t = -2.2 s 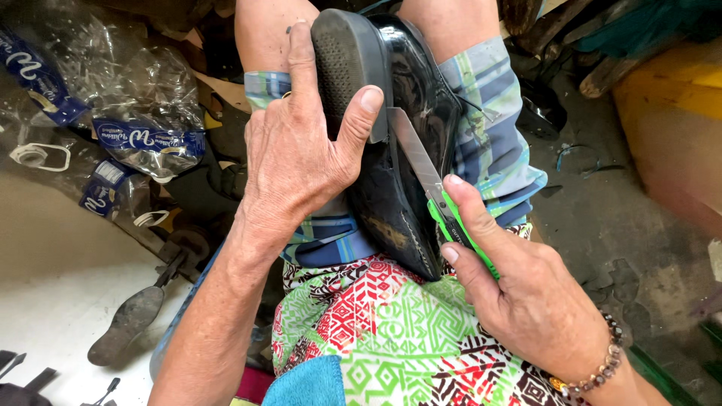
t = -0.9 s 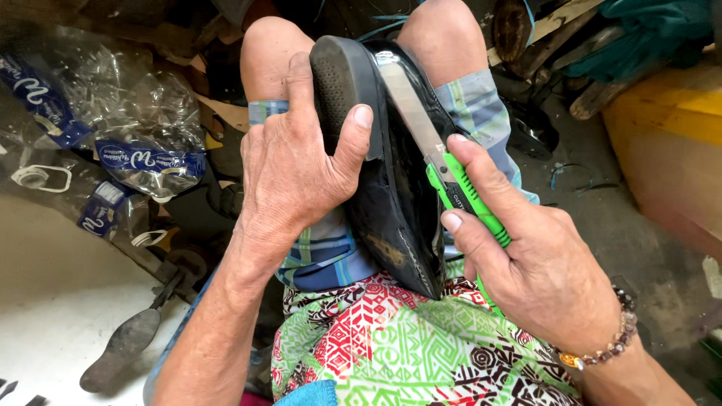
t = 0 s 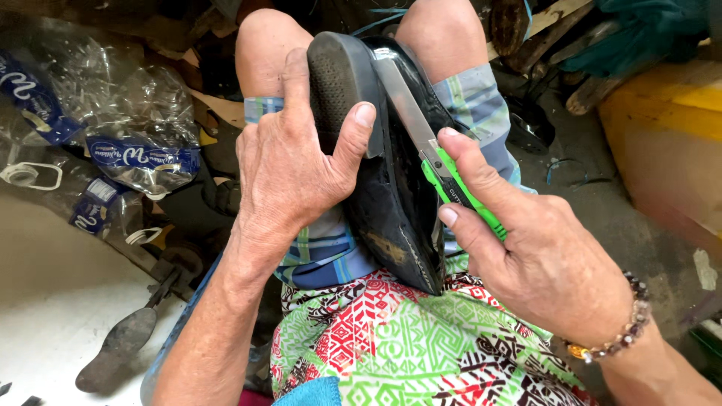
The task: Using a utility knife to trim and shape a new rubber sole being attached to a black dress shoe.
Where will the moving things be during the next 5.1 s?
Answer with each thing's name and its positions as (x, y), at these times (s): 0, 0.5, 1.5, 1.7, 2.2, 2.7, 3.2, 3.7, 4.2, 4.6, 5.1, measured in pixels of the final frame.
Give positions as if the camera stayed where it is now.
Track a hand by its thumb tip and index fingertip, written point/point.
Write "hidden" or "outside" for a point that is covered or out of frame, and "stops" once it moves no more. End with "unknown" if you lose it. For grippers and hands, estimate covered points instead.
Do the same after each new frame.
green utility knife: (447, 178) (447, 209) (431, 231) (436, 229) (465, 203) (452, 188) (451, 185) (442, 203) (439, 232) (492, 236) (453, 184)
left hand: (366, 108)/(305, 46) (370, 113)/(300, 52) (383, 120)/(304, 61) (396, 141)/(294, 43) (383, 138)/(299, 34) (386, 139)/(303, 34) (390, 142)/(300, 35) (396, 150)/(304, 41) (394, 148)/(306, 40) (394, 146)/(308, 34) (393, 144)/(309, 33)
right hand: (453, 220)/(450, 131) (456, 251)/(451, 167) (434, 272)/(440, 201) (440, 269)/(447, 196) (475, 245)/(473, 166) (454, 226)/(450, 145) (453, 222)/(447, 139) (450, 249)/(447, 166) (442, 273)/(444, 199) (490, 291)/(490, 203) (456, 222)/(454, 143)

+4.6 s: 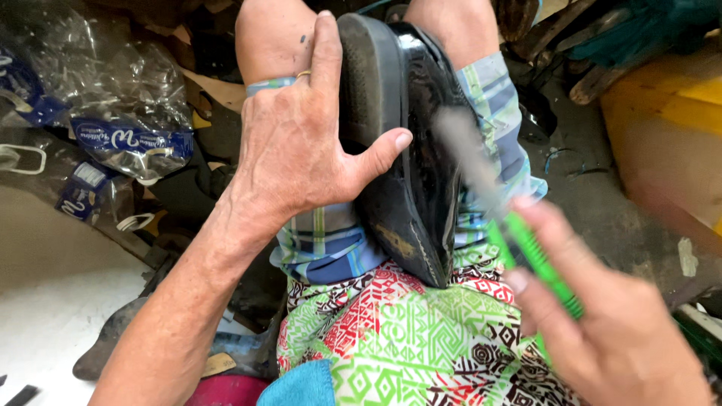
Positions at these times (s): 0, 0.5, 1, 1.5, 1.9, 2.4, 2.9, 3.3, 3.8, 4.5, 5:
black dress shoe: (404, 153) (406, 153) (407, 154) (405, 155) (406, 159) (403, 160) (401, 147) (407, 157) (465, 202) (449, 212) (428, 209)
green utility knife: (508, 231) (472, 178) (470, 172) (464, 168) (458, 198) (447, 219) (446, 218) (462, 211) (520, 170) (505, 180) (493, 227)
left hand: (407, 135)/(320, 12) (407, 134)/(321, 10) (406, 136)/(321, 10) (407, 136)/(320, 11) (410, 142)/(326, 16) (407, 144)/(321, 19) (405, 143)/(310, 8) (401, 148)/outside (429, 158)/(349, 103) (405, 160)/(356, 119) (405, 189)/(318, 106)
right hand: (504, 287)/(506, 197) (474, 217)/(474, 135) (471, 213)/(472, 127) (466, 209)/(465, 119) (463, 242)/(469, 153) (447, 262)/(456, 184) (449, 258)/(459, 183) (471, 248)/(465, 172) (551, 207)/(519, 140) (524, 208)/(512, 148) (507, 261)/(507, 209)

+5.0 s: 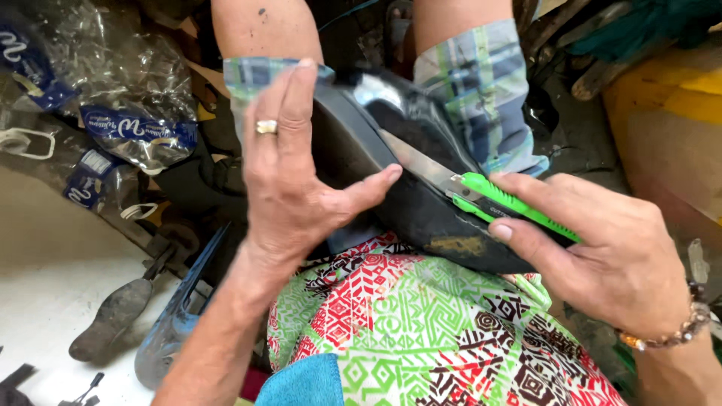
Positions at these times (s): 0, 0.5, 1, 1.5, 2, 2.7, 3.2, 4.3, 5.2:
black dress shoe: (412, 175) (362, 131) (393, 132) (395, 127) (390, 128) (389, 127) (392, 127) (402, 124) (479, 161)
green utility knife: (479, 197) (420, 192) (435, 185) (462, 178) (444, 170) (426, 180) (427, 201) (436, 222) (510, 82)
left hand: (391, 156)/(302, 66) (376, 122)/(294, 2) (359, 69)/outside (359, 76)/outside (356, 79)/outside (357, 86)/(325, 1) (360, 92)/(330, 6) (369, 83)/outside (468, 20)/(386, 17)
right hand: (493, 232)/(493, 179) (431, 218)/(441, 174) (430, 204)/(424, 124) (461, 205)/(454, 125) (438, 188)/(436, 106) (430, 203)/(422, 133) (429, 224)/(421, 160) (441, 243)/(423, 185) (530, 185)/(521, 150)

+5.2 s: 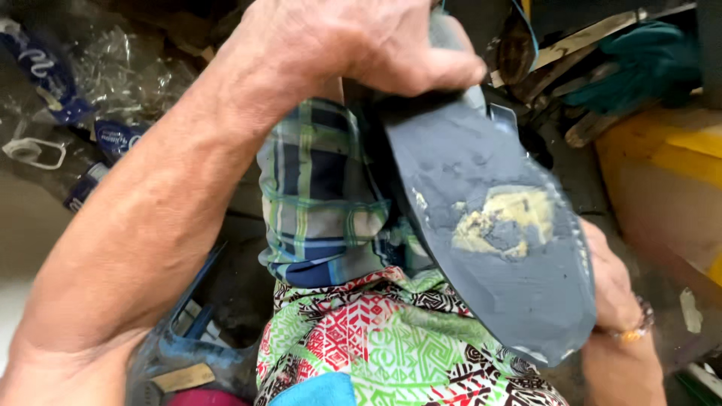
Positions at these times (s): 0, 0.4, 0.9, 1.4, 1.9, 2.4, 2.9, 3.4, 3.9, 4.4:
black dress shoe: (479, 197) (430, 204) (422, 195) (417, 195) (419, 190) (430, 184) (425, 191) (419, 181) (418, 179) (415, 172)
green utility knife: (510, 126) (512, 228) (553, 225) (478, 208) (462, 181) (459, 174) (456, 192) (485, 217) (477, 199) (473, 185)
left hand: (473, 72)/(400, 64) (456, 128)/(417, 90) (409, 78)/(400, 55) (399, 60)/(402, 58) (400, 68)/(404, 51) (429, 135)/(408, 42) (403, 141)/(392, 69) (401, 142)/(389, 64) (394, 139)/(390, 56) (390, 137)/(382, 51)
right hand: (527, 222)/(519, 189) (494, 239)/(504, 193) (535, 240)/(534, 211) (487, 233)/(477, 178) (469, 196)/(463, 150) (464, 189)/(463, 142) (462, 215)/(460, 163) (495, 237)/(488, 187) (485, 219)/(478, 171) (480, 200)/(474, 153)

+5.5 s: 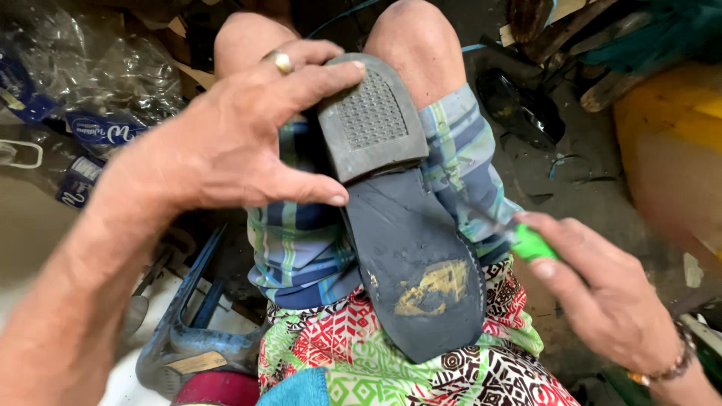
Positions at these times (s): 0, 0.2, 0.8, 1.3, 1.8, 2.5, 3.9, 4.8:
black dress shoe: (400, 209) (410, 214) (417, 222) (416, 224) (486, 268) (451, 218) (376, 214) (372, 208)
green utility knife: (528, 241) (532, 243) (496, 243) (486, 243) (689, 228) (649, 220) (447, 274) (443, 283)
left hand: (350, 197)/(360, 59) (357, 199)/(391, 77) (402, 197)/(404, 95) (421, 187)/(405, 97) (447, 198)/(376, 176) (375, 283)/(377, 220) (397, 251)/(352, 236) (384, 265)/(382, 243)
right hand: (530, 266)/(518, 217) (509, 277)/(507, 213) (469, 279)/(473, 224) (454, 279)/(462, 228) (624, 241)/(621, 204) (635, 228)/(625, 179) (443, 298)/(427, 227) (446, 308)/(422, 239)

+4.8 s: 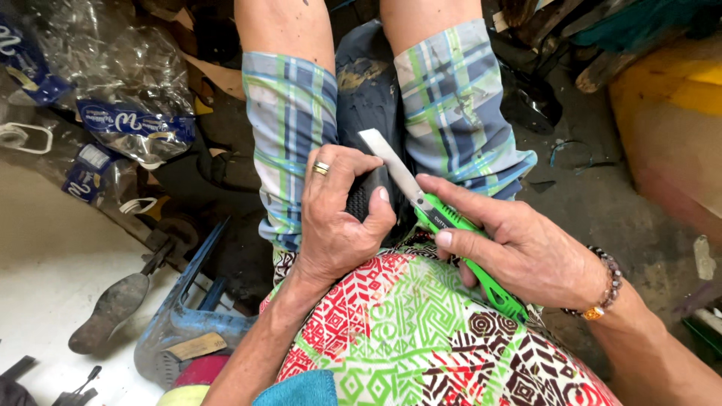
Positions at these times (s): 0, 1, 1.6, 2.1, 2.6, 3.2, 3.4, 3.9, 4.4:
black dress shoe: (368, 130) (362, 134) (361, 132) (358, 129) (360, 134) (364, 135) (365, 130) (370, 131) (384, 133)
green utility knife: (440, 218) (429, 248) (429, 260) (427, 262) (426, 264) (430, 267) (415, 242) (428, 267) (420, 235)
left hand: (381, 188)/(378, 166) (376, 190)/(371, 169) (372, 185)/(367, 166) (367, 181)/(361, 164) (368, 181)/(362, 164) (367, 175)/(363, 162) (366, 169)/(363, 154) (368, 168)/(363, 156) (366, 151)/(364, 147)
right hand: (444, 240)/(418, 178) (432, 266)/(409, 209) (433, 283)/(413, 223) (430, 281)/(410, 220) (427, 283)/(408, 221) (435, 289)/(414, 229) (419, 266)/(404, 210) (433, 287)/(414, 229) (425, 255)/(406, 195)

